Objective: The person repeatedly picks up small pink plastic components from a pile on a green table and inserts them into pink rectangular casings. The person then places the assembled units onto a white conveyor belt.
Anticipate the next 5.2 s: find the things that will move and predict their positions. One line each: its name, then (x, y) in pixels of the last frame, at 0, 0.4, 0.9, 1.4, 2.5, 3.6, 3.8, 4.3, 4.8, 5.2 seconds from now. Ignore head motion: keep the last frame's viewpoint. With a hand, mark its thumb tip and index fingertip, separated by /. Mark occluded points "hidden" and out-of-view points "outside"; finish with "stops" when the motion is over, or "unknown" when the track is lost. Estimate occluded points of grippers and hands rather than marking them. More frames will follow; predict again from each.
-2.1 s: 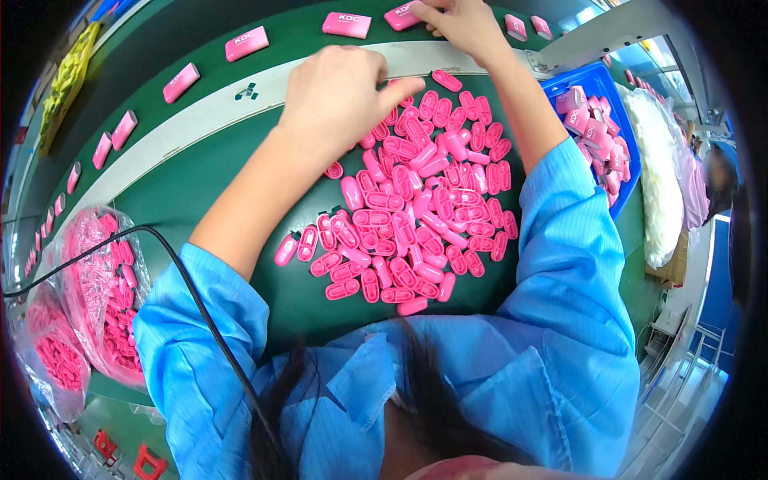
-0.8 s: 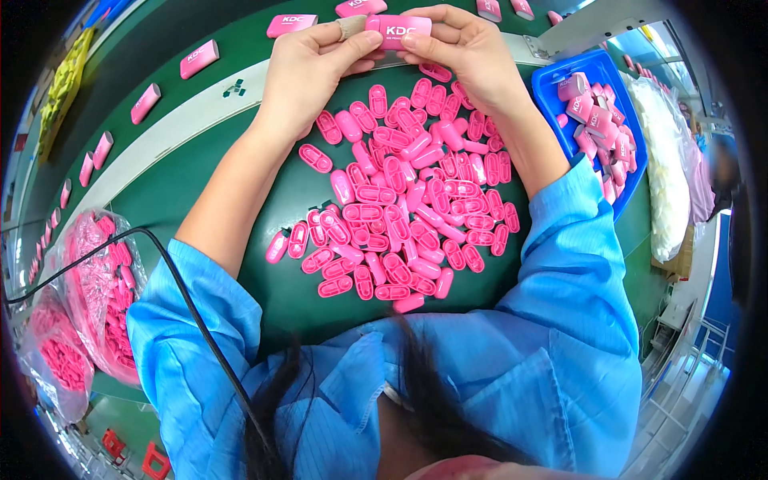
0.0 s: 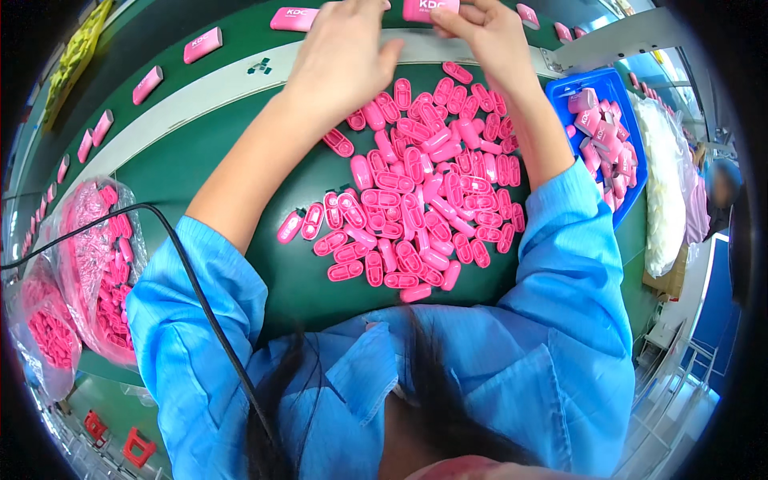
pink KDC casing: hidden hidden (478, 9) (465, 18) (423, 24) (411, 0) stops
pink KDC casing: hidden hidden (520, 11) (520, 11) (520, 11) (435, 21) (436, 23) (438, 30) (431, 27) (423, 27)
small pink oval cap: (338, 143) (348, 151) (364, 25) (392, 18) hidden hidden hidden hidden hidden hidden
small pink oval cap: hidden hidden (357, 88) (357, 88) hidden (400, 38) (402, 19) (401, 26) (396, 24) (394, 27)
left hand: (385, 27)/outside (323, 158)/(346, 138) (369, 43)/(363, 21) (391, 28)/(396, 20) (403, 41)/(396, 13) (398, 25)/(395, 31) (398, 33)/(397, 24) (402, 35)/(400, 33) (392, 36)/(394, 14) (395, 36)/(398, 25)
right hand: (435, 15)/outside (360, 113)/(345, 89) (320, 216)/(312, 197) (464, 11)/outside (425, 37)/(428, 20) (423, 28)/(417, 12) (425, 32)/(418, 19) (426, 44)/(424, 22) stops

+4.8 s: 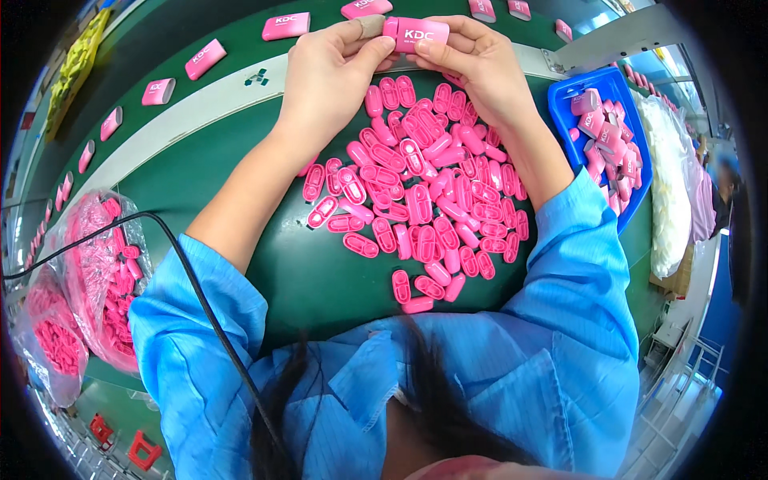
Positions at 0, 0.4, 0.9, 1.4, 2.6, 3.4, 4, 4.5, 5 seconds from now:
pink KDC casing: (422, 35) (412, 37) (411, 4) (178, 74) stops
pink KDC casing: (481, 8) (481, 8) (466, 7) (455, 7) (404, 22) (363, 16) stops
pink KDC casing: (518, 8) (518, 8) (518, 8) (518, 8) (518, 8) (426, 35) (411, 49) (414, 52) (410, 14)
pink KDC casing: (563, 30) (563, 30) (563, 30) (563, 30) (563, 30) (563, 30) (563, 30) (563, 30) (520, 30)
small pink oval cap: (373, 101) (373, 101) (373, 101) (372, 85) hidden hidden hidden hidden hidden
small pink oval cap: (389, 92) (389, 92) (389, 92) (389, 92) (389, 92) (385, 46) (383, 42) hidden hidden
left hand: (388, 42)/(390, 19) (391, 42)/(393, 30) (378, 26)/outside (371, 90)/(363, 71) (375, 48)/(366, 11) (390, 46)/(390, 25) (391, 56)/(387, 41) (392, 61)/(384, 51) (395, 58)/(371, 16)
right hand: (425, 46)/(420, 25) (424, 50)/(422, 26) (416, 18)/outside (449, 2)/outside (406, 29)/(405, 16) (429, 39)/(422, 26) (420, 53)/(415, 33) (421, 58)/(416, 35) (414, 18)/(418, 5)

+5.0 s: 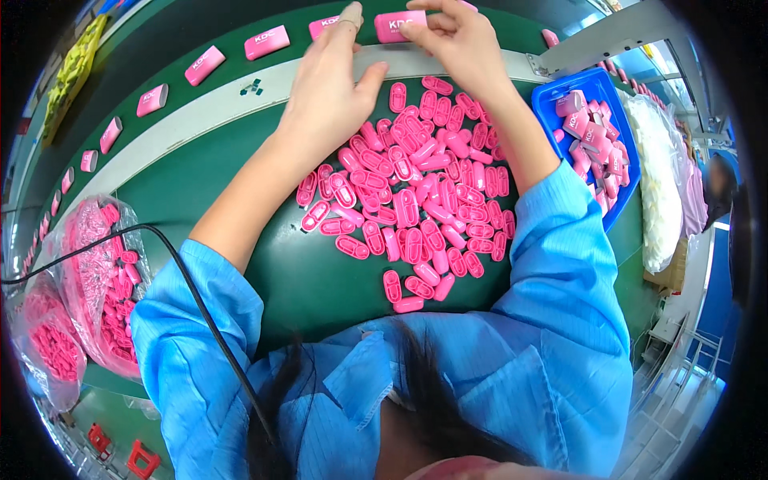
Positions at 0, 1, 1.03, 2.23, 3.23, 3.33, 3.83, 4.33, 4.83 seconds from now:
pink KDC casing: (477, 33) (407, 57) (409, 57) (433, 13) (414, 27) (408, 36) (417, 41) (415, 42) (410, 39)
small pink oval cap: hidden (372, 46) (374, 46) (375, 34) (368, 25) (372, 22) (381, 33) hidden hidden
left hand: (386, 68)/(363, 27) (377, 56)/(372, 37) (380, 59)/(374, 40) (311, 167)/(317, 144) (373, 37)/(371, 29) (371, 32)/(376, 27) (382, 46)/(383, 32) (397, 51)/(391, 34) (392, 59)/(383, 27)
right hand: (404, 28)/(409, 15) (407, 61)/(400, 41) (409, 63)/(402, 42) (433, 11)/(435, 2) (414, 37)/(401, 22) (416, 40)/(401, 25) (417, 46)/(408, 30) (427, 47)/(421, 25) (416, 48)/(414, 27)

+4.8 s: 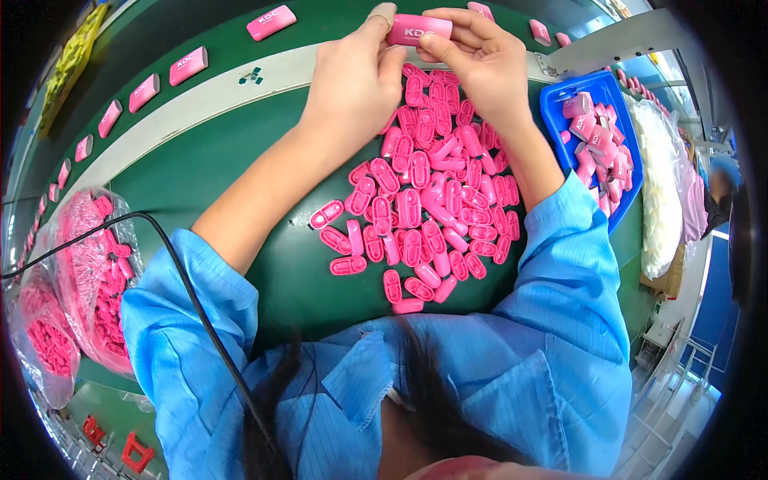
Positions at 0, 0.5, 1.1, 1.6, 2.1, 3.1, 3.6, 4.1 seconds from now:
pink KDC casing: (420, 30) (401, 3) (323, 8) stops
pink KDC casing: (480, 11) (458, 19) (436, 28) (423, 36) (424, 41) (380, 6) stops
pink KDC casing: (540, 32) (540, 32) (540, 32) (540, 32) (540, 32) (474, 29) (451, 30) (442, 43)
small pink oval cap: (386, 90) (386, 90) (389, 26) (392, 29) (394, 33) hidden hidden hidden
small pink oval cap: hidden hidden hidden hidden hidden (409, 74) (414, 37) (409, 31)
left hand: (399, 51)/(390, 18) (387, 60)/(382, 40) (395, 31)/(394, 30) (391, 44)/(394, 30) (393, 43)/(402, 37) (387, 70)/(408, 41) (417, 39)/(413, 34) (404, 41)/(408, 33)
right hand: (423, 41)/(422, 19) outside (436, 33)/(431, 16) (425, 45)/(419, 23) (425, 49)/(416, 28) outside (443, 33)/(437, 16) (437, 50)/(430, 30)

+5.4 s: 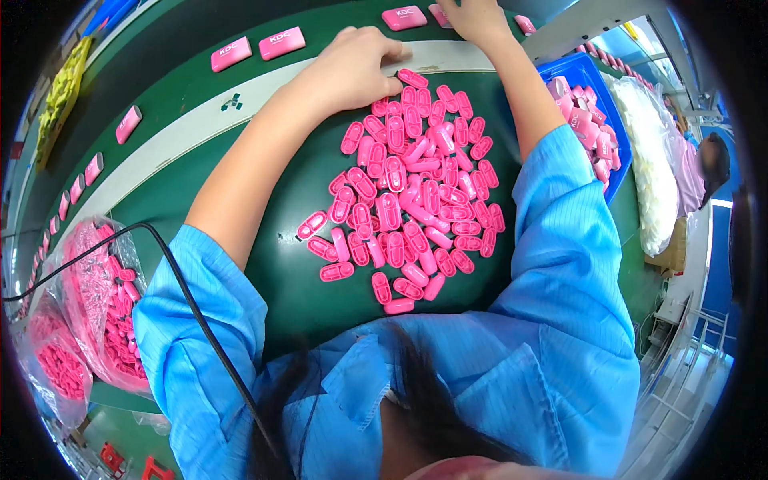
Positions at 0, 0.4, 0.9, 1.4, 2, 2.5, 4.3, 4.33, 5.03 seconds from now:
pink KDC casing: (440, 14) (404, 30) (392, 46) (387, 48) (375, 23) stops
pink KDC casing: hidden hidden hidden hidden hidden (388, 44) (403, 19) stops
pink KDC casing: hidden hidden hidden hidden (493, 19) (493, 19) (450, 15) (441, 16) (393, 49)
small pink oval cap: (413, 78) (380, 63) (362, 40) hidden hidden hidden hidden hidden hidden
small pink oval cap: (373, 102) (373, 102) (373, 102) (373, 102) (373, 102) (359, 60) hidden hidden hidden
small pink oval cap: hidden hidden hidden hidden hidden hidden (366, 85) (369, 74) (362, 43)
left hand: (391, 77)/(399, 52) (381, 70)/(378, 54) (361, 50)/(361, 40) (366, 61)/(362, 41) (367, 93)/(381, 78) (368, 76)/(366, 54) (370, 92)/(371, 71) (369, 82)/(371, 60) (346, 56)/(349, 43)
right hand: outside (404, 31)/(401, 14) (394, 50)/(386, 33) (388, 54)/(386, 37) outside (386, 52)/(383, 26) (441, 14)/(444, 1) (435, 12)/outside (394, 54)/(386, 39)

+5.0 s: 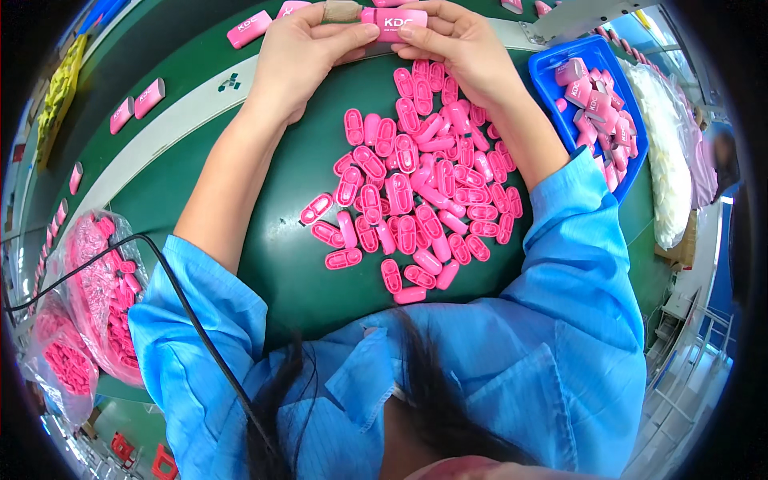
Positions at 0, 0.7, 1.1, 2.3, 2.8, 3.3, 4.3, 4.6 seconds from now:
pink KDC casing: (401, 24) (397, 24) (408, 29) outside stops
pink KDC casing: (512, 5) (512, 5) (512, 5) hidden (426, 2) (388, 27) outside outside
small pink oval cap: (354, 126) (354, 126) (354, 126) (354, 126) (368, 34) (355, 14) hidden hidden
left hand: (351, 32)/(354, 19) (378, 34)/(378, 16) (383, 36)/(383, 24) (340, 121)/(371, 102) (366, 35)/(371, 22) (354, 30)/(364, 11) (373, 28)/(351, 16) (400, 97)/(364, 94)
right hand: (402, 29)/(393, 14) (398, 30)/(389, 14) (407, 34)/(396, 23) outside (430, 2)/outside (396, 28)/(386, 18) (395, 4)/outside outside

